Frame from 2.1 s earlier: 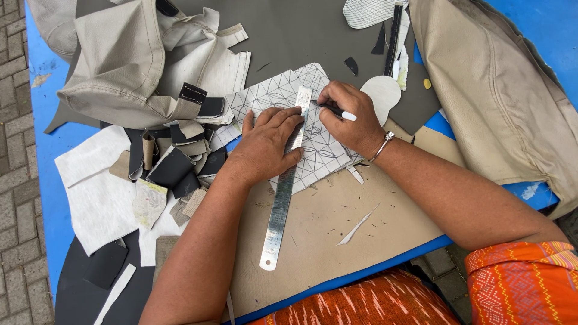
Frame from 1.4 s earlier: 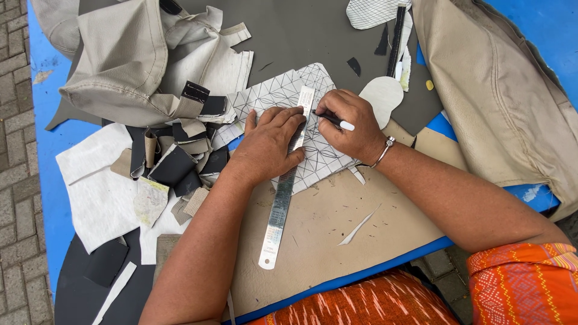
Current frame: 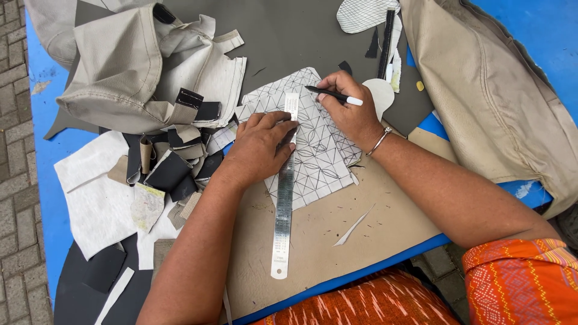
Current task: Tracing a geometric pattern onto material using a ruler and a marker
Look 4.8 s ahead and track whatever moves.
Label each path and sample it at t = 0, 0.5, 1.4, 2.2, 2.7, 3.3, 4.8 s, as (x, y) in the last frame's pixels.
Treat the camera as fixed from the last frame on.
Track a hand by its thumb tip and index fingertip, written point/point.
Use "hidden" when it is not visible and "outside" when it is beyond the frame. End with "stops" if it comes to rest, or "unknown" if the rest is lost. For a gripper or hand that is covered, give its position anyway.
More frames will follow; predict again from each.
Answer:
steel ruler: (285, 185) (288, 182) (290, 178) (303, 164) (342, 119) (343, 149) (348, 128)
black marker with white end: (334, 95) (336, 97) (334, 102) (302, 144) (334, 96) (320, 115) (332, 104)
white sheet with geometric petal pattern: (297, 144) (294, 147) (294, 147) (294, 147) (296, 149) (284, 162) (284, 164)
left hand: (293, 146)/(294, 123) (294, 145)/(296, 122) (296, 142)/(301, 120) (284, 130)/(266, 107) (297, 143)/(276, 117) (290, 164)/(294, 132) (289, 166)/(292, 133)
right hand: (323, 94)/(321, 87) (325, 95)/(322, 92) (322, 99)/(319, 97) (291, 166)/(286, 132) (334, 114)/(323, 84) (309, 112)/(297, 104) (319, 103)/(313, 101)

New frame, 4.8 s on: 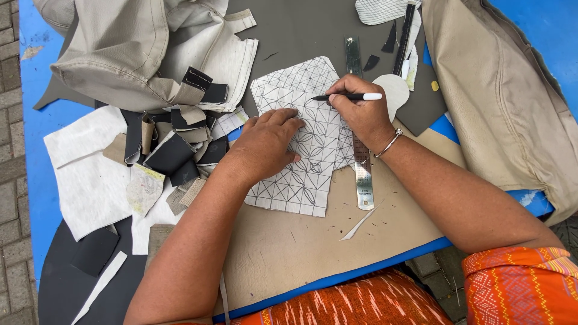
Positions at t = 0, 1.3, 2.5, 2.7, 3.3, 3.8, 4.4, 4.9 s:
black marker with white end: (346, 97) (352, 95) (364, 94) (368, 91) (357, 91) (365, 86) (367, 91) (345, 100)
right hand: (332, 94)/(327, 92) (339, 95)/(333, 93) (348, 95)/(343, 96) (352, 92)/(348, 92) (341, 90)/(338, 89) (348, 86)/(344, 83) (350, 92)/(346, 92) (329, 100)/(326, 93)

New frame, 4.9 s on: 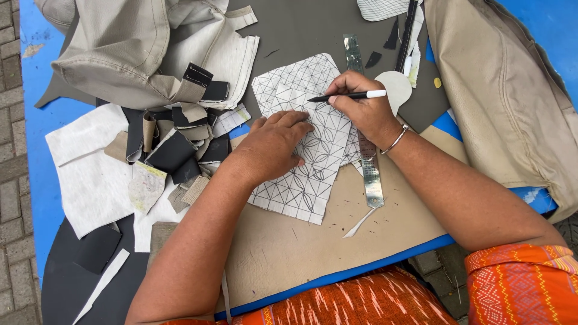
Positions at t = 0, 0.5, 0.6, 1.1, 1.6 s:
black marker with white end: (347, 97) (342, 99) (347, 96) (338, 105) (350, 96)
right hand: (331, 97)/(327, 90) (326, 99)/(325, 95) (333, 95)/(330, 91) (323, 106)/(320, 100) (334, 93)/(331, 90)

